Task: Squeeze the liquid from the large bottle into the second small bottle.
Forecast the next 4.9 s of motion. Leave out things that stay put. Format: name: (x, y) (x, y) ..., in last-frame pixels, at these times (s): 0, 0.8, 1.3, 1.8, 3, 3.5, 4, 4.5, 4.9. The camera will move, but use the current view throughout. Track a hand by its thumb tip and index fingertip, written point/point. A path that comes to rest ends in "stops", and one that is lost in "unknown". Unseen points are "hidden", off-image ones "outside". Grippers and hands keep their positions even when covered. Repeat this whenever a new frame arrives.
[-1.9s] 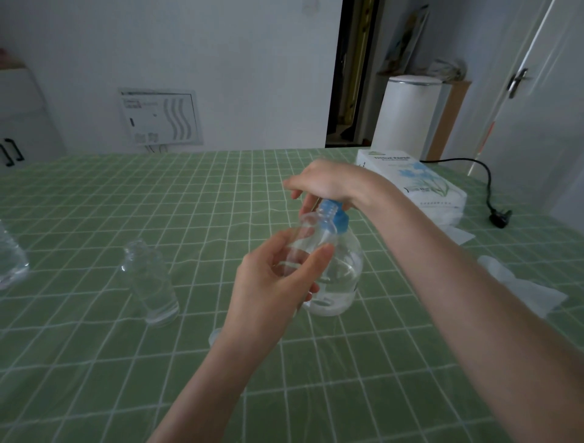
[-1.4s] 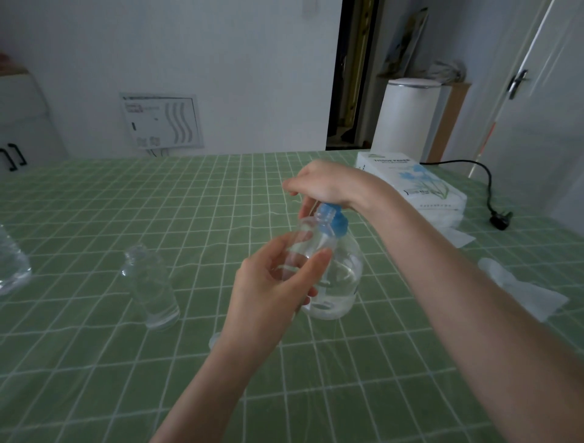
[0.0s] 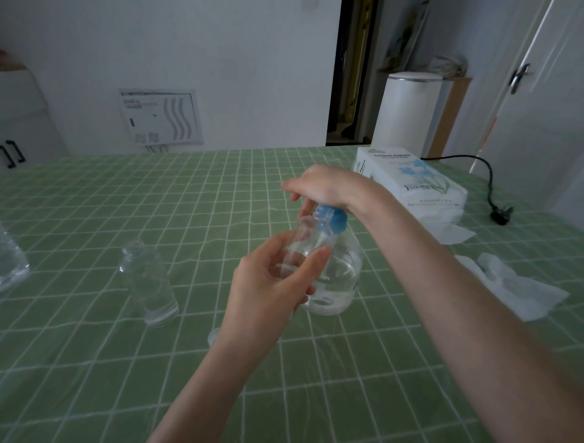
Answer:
right hand: (280, 182)/(289, 196) (284, 183)/(292, 188) (291, 190)/(292, 200) (284, 177)/(290, 185) (284, 188)/(290, 199) (282, 181)/(287, 194) (279, 176)/(291, 185) (280, 184)/(290, 192) (280, 175)/(292, 180)

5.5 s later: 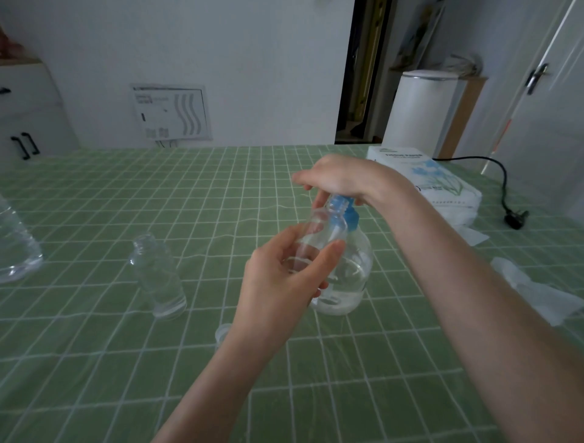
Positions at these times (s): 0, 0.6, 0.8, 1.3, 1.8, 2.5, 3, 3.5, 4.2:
right hand: (289, 175)/(302, 182) (291, 183)/(300, 195) (291, 174)/(304, 178) (292, 185)/(299, 199) (287, 180)/(298, 197) (289, 176)/(301, 189) (291, 179)/(304, 186) (293, 185)/(300, 199) (292, 182)/(300, 193)

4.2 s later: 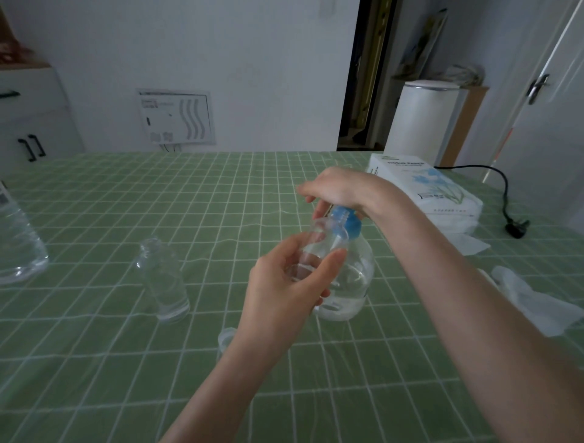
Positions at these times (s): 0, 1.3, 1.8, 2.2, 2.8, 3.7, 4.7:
right hand: (295, 189)/(304, 200) (293, 180)/(305, 180) (292, 189)/(305, 194) (292, 176)/(307, 184) (294, 183)/(307, 187) (296, 191)/(304, 209) (296, 192)/(303, 211)

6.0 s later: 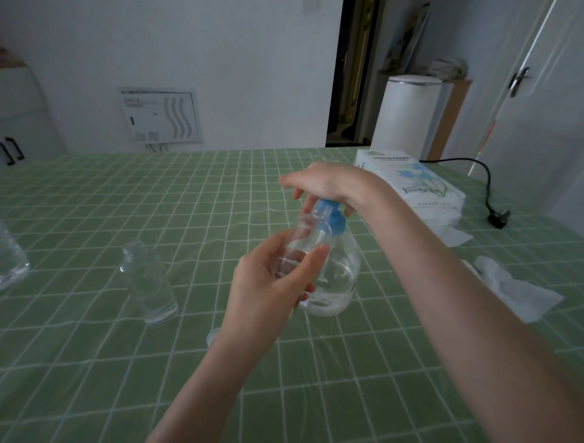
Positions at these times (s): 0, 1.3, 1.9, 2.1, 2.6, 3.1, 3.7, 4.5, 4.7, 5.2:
right hand: (278, 177)/(289, 195) (279, 183)/(291, 198) (280, 188)/(289, 206) (280, 180)/(292, 187) (280, 184)/(289, 198) (275, 180)/(289, 190) (278, 180)/(290, 192) (282, 182)/(293, 189) (282, 178)/(293, 182) (282, 186)/(292, 195)

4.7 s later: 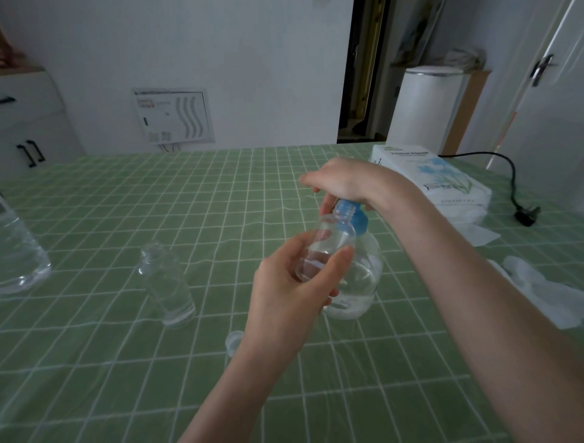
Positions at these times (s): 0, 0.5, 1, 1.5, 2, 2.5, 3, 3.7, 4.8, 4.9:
right hand: (299, 176)/(310, 180) (299, 184)/(309, 194) (296, 181)/(306, 197) (294, 180)/(308, 187) (298, 187)/(304, 207) (293, 178)/(304, 200) stops

